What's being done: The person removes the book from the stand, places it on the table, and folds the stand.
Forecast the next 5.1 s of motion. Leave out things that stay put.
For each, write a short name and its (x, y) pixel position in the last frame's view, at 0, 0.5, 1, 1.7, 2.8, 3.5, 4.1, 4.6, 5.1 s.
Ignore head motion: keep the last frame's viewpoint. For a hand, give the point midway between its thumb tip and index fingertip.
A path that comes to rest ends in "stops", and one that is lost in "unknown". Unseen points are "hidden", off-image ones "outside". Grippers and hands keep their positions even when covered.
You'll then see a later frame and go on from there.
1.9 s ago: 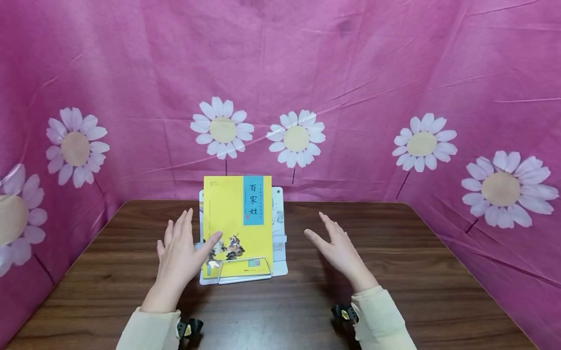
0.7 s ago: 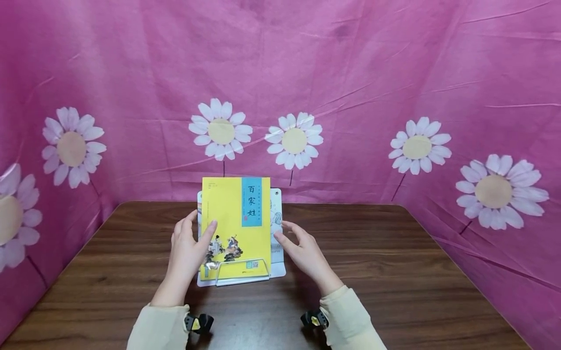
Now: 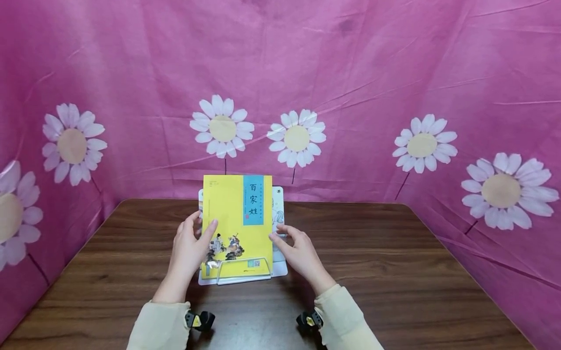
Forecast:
left hand: (208, 216) (208, 222) (207, 227) (208, 233) (207, 227) stops
right hand: (278, 232) (276, 239) (273, 241) (272, 243) (272, 240) (269, 238) (271, 239) stops

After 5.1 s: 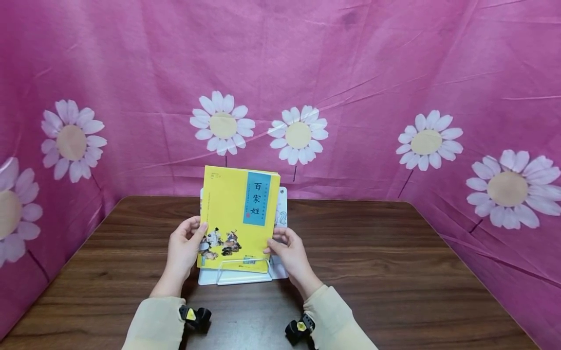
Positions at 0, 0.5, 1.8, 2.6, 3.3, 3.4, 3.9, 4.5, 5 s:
yellow book with blue title panel: (238, 219) (241, 217) (253, 208) (258, 206) (261, 204) (261, 204) (261, 206) (261, 210) (260, 211)
left hand: (207, 222) (210, 218) (216, 211) (221, 211) (224, 211) stops
right hand: (274, 239) (277, 234) (289, 222) (295, 217) (299, 215) (299, 215) (299, 215) (300, 218) (297, 221)

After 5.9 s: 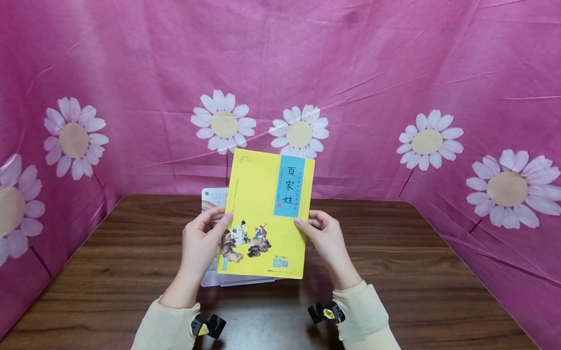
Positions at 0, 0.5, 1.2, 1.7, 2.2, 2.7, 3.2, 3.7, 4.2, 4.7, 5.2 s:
yellow book with blue title panel: (266, 214) (272, 216) (279, 225) (287, 230) (291, 233) (303, 232) (308, 233) stops
left hand: (233, 212) (238, 215) (247, 222) (254, 226) (259, 230) (271, 234) (277, 239) stops
right hand: (303, 220) (308, 220) (318, 228) (324, 230) (330, 230) (340, 227) (345, 226) (346, 229) (345, 230) stops

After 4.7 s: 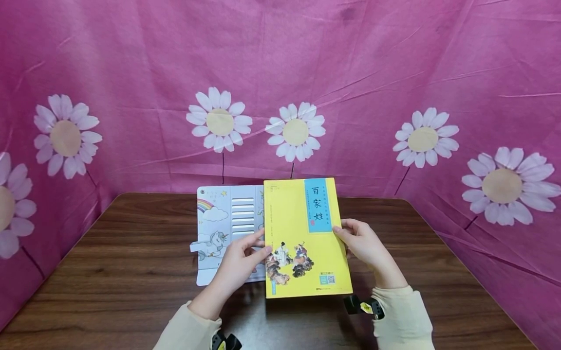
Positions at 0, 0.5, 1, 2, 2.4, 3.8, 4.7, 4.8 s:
yellow book with blue title panel: (304, 235) (303, 236) (302, 237) (302, 239) (305, 241) (311, 247) stops
left hand: (273, 239) (273, 239) (272, 240) (273, 242) (276, 243) (281, 250) (283, 254) (284, 254)
right hand: (340, 229) (338, 230) (338, 231) (338, 236) (341, 239) (346, 245) stops

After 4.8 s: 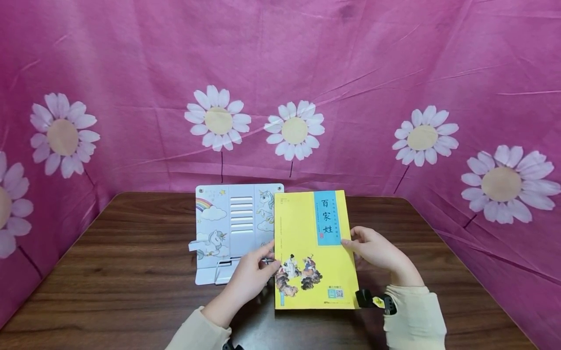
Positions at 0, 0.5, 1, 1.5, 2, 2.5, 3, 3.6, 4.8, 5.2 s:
yellow book with blue title panel: (313, 247) (313, 248) (313, 250) (313, 251) (316, 254) (318, 259) (323, 263) (326, 270) (328, 278) (328, 278)
left hand: (283, 253) (282, 254) (282, 254) (284, 255) (286, 256) (289, 260) (294, 267) (302, 279) (304, 290) (302, 289)
right hand: (349, 246) (350, 247) (349, 248) (351, 251) (353, 255) (355, 261) (358, 262) (360, 268) (363, 275) (365, 276)

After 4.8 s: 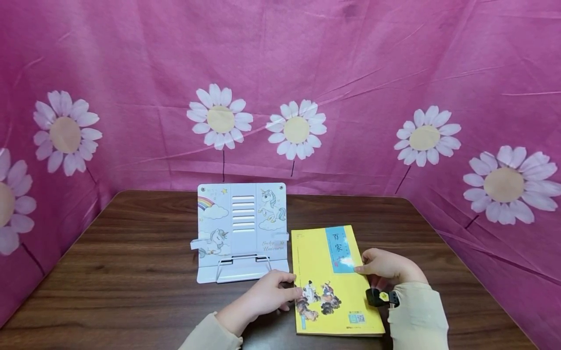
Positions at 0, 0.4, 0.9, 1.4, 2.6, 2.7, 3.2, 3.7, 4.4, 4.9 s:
left hand: (306, 289) (304, 288) (304, 288) (304, 287) (280, 250) (273, 246) (258, 235) (238, 225) (220, 217) (215, 217)
right hand: (365, 275) (367, 276) (368, 277) (366, 260) (334, 225) (331, 223) (324, 221) (320, 221) (316, 224) (312, 227)

